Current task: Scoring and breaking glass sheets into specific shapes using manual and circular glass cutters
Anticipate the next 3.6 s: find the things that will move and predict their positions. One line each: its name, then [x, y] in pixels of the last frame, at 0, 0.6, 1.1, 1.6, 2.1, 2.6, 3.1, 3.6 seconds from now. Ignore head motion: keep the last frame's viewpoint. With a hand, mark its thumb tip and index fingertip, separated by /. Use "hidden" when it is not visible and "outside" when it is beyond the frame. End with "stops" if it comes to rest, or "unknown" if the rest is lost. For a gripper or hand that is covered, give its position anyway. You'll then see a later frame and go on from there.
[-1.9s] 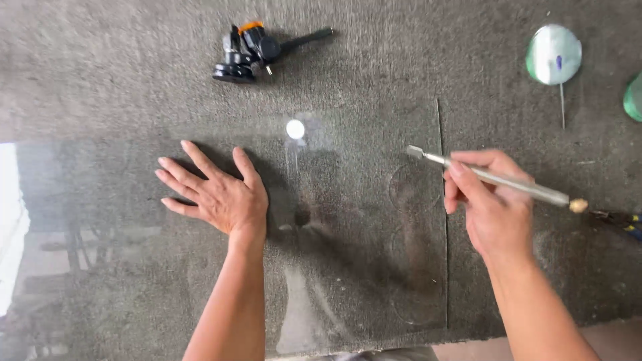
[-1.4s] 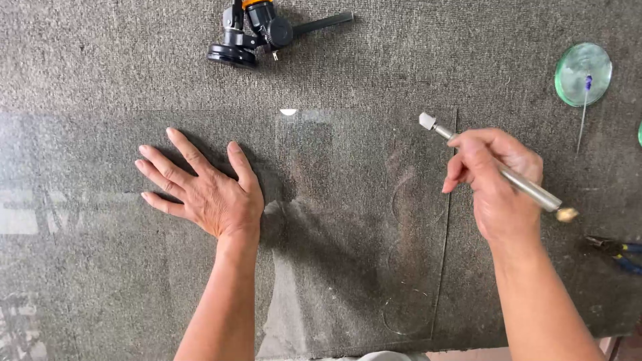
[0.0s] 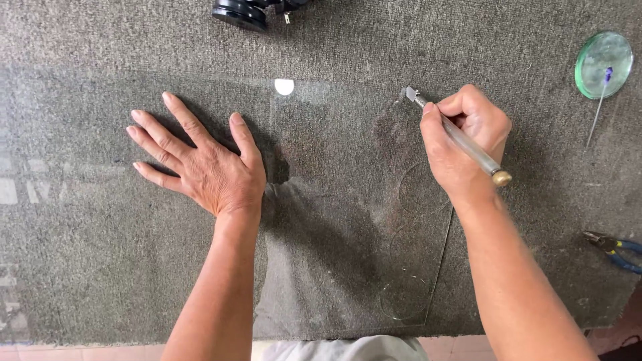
pen-style glass cutter with brass end: [457, 136] [453, 149] [450, 170] [447, 201] [442, 229] [438, 253] [434, 281] [427, 304]
right hand: [430, 103]/[439, 122] [427, 116]/[435, 136] [425, 139]/[432, 158] [421, 168]/[425, 186] [419, 197]/[423, 215] [416, 220]/[420, 239] [411, 244]/[415, 265] [406, 267]/[410, 288]

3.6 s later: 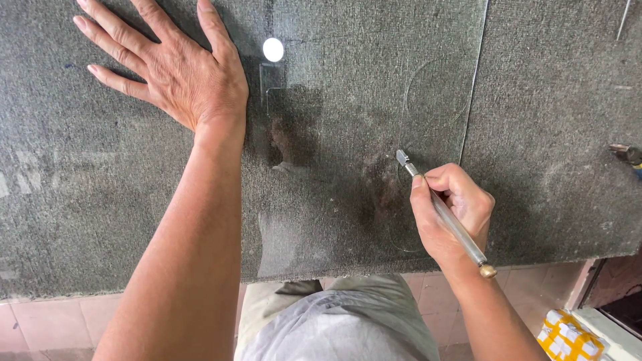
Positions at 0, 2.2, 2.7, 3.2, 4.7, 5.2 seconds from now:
pen-style glass cutter with brass end: [444, 214] [427, 311] [412, 314] hidden [399, 310] [418, 305]
large clear glass sheet: [231, 130] [231, 130] [219, 154] [233, 139] outside [408, 331]
narrow clear glass strip: hidden hidden hidden hidden [426, 205] [454, 191]
right hand: [419, 176]/[425, 199] [406, 275]/[415, 297] [416, 323]/[415, 322] unknown

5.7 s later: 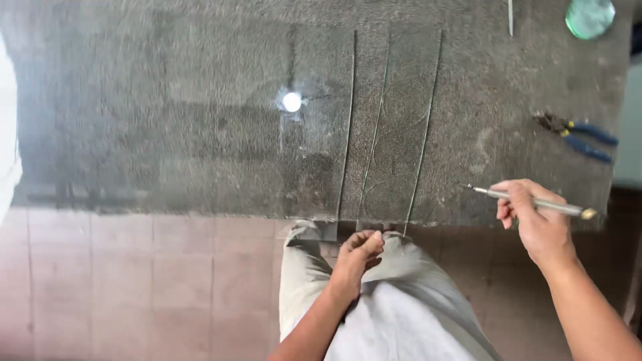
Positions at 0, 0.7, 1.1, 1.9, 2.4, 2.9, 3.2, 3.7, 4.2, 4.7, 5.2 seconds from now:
pen-style glass cutter with brass end: [532, 202] [487, 179] [479, 182] [492, 184] [432, 192] [444, 195] [459, 173] [454, 160] [628, 181] [586, 216] [557, 215]
narrow clear glass strip: [397, 132] [413, 120] [408, 123] [406, 129] [405, 138] [407, 139] [408, 141] [415, 130] stops
small glass piece with round outline: hidden hidden hidden hidden hidden hidden hidden [413, 241] [493, 166] [505, 172] [505, 172]
left hand: [379, 236]/[376, 238] [397, 214]/[400, 222] [399, 212]/[400, 217] [399, 214]/[400, 217] [398, 221]/[399, 221] [398, 220]/[398, 221] [398, 225]/[398, 222] [413, 246]/[411, 243] [492, 179]/[481, 176] [467, 227]/[451, 232] [476, 236]/[465, 232]
right hand: [509, 185]/[492, 192] [456, 185]/[462, 185] [452, 190]/[461, 189] [463, 193]/[476, 194] [409, 202]/[419, 200] [418, 202]/[430, 203] [433, 183]/[423, 184] [457, 158]/[425, 157] [608, 164]/[593, 183] [564, 203]/[569, 205] [538, 197]/[546, 203]

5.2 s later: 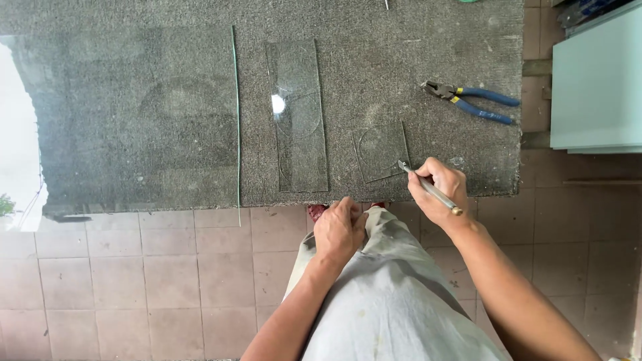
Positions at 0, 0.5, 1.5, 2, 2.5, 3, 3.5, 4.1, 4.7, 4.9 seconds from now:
pen-style glass cutter with brass end: [431, 189] [434, 201] [586, 188] [641, 170] outside outside outside outside outside outside
small glass piece with round outline: [381, 151] [385, 149] [523, 157] [608, 133] [595, 127] [627, 131] outside outside [601, 79] [594, 98]
left hand: [365, 216]/[355, 213] [377, 158]/[365, 125] [511, 138]/[503, 140] [584, 128]/[567, 128] [587, 118]/[571, 119] [623, 123]/[608, 122] outside outside [593, 74]/[588, 74] [593, 84]/[584, 87]
right hand: [414, 173]/[420, 178] [419, 188]/[424, 191] [589, 191]/[579, 198] [638, 170]/[636, 178] outside outside outside outside outside outside

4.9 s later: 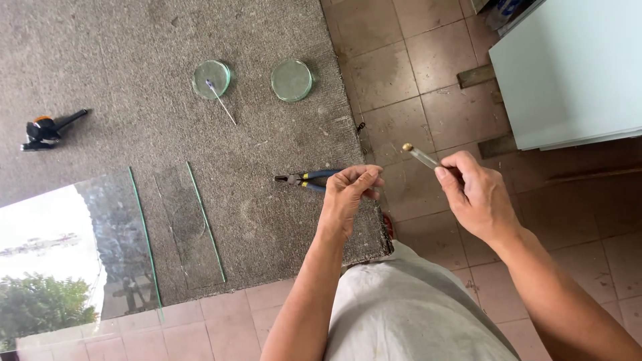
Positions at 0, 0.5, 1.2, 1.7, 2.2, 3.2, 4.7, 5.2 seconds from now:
pen-style glass cutter with brass end: [437, 167] [430, 173] [335, 208] [343, 252] [179, 150] [183, 252] [208, 290] [173, 293]
narrow clear glass strip: [190, 226] [190, 226] [190, 226] [190, 226] [190, 226] [201, 250] [198, 252] [202, 259]
small glass piece with round outline: [384, 180] [375, 185] [251, 148] [256, 112] stops
left hand: [378, 169]/[380, 168] [363, 178]/[367, 177] [243, 156]/[241, 152] [219, 139]/[203, 126] [214, 334]/[213, 335] [210, 303]/[218, 306] [208, 295]/[216, 294] [209, 301]/[219, 298]
right hand: [440, 172]/[444, 170] [433, 176]/[437, 173] [335, 220]/[337, 214] [333, 257]/[344, 258] [191, 167]/[191, 155] [169, 262]/[191, 265] [200, 295]/[206, 295] [167, 302]/[172, 301]

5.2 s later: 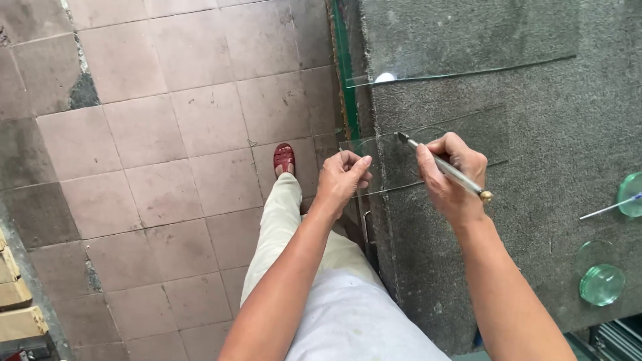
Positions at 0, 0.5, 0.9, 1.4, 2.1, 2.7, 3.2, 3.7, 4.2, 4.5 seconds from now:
pen-style glass cutter with brass end: [444, 167] [432, 167] [433, 167] [477, 182] [444, 179] [526, 293] [459, 354] [427, 325] [435, 306] [433, 301]
narrow clear glass strip: [426, 150] [424, 152] [425, 150] [424, 152] [431, 151] [451, 153] stops
small square glass piece: hidden hidden hidden hidden hidden [398, 213] [447, 236] stops
left hand: [370, 155]/[367, 163] [371, 156]/[367, 164] [370, 155]/[368, 163] [364, 158]/[363, 165] [358, 161]/[355, 167] [390, 206]/[392, 201] [436, 256]/[419, 249] [447, 230]/[460, 220] [440, 238]/[468, 218] [442, 238]/[468, 218]
right hand: [423, 145]/[425, 154] [410, 145]/[416, 153] [411, 145]/[417, 154] [455, 166]/[450, 147] [450, 190]/[454, 142] [522, 261]/[501, 252] [463, 328]/[455, 329] [436, 303]/[437, 306] [446, 283]/[444, 290] [443, 281]/[443, 288]

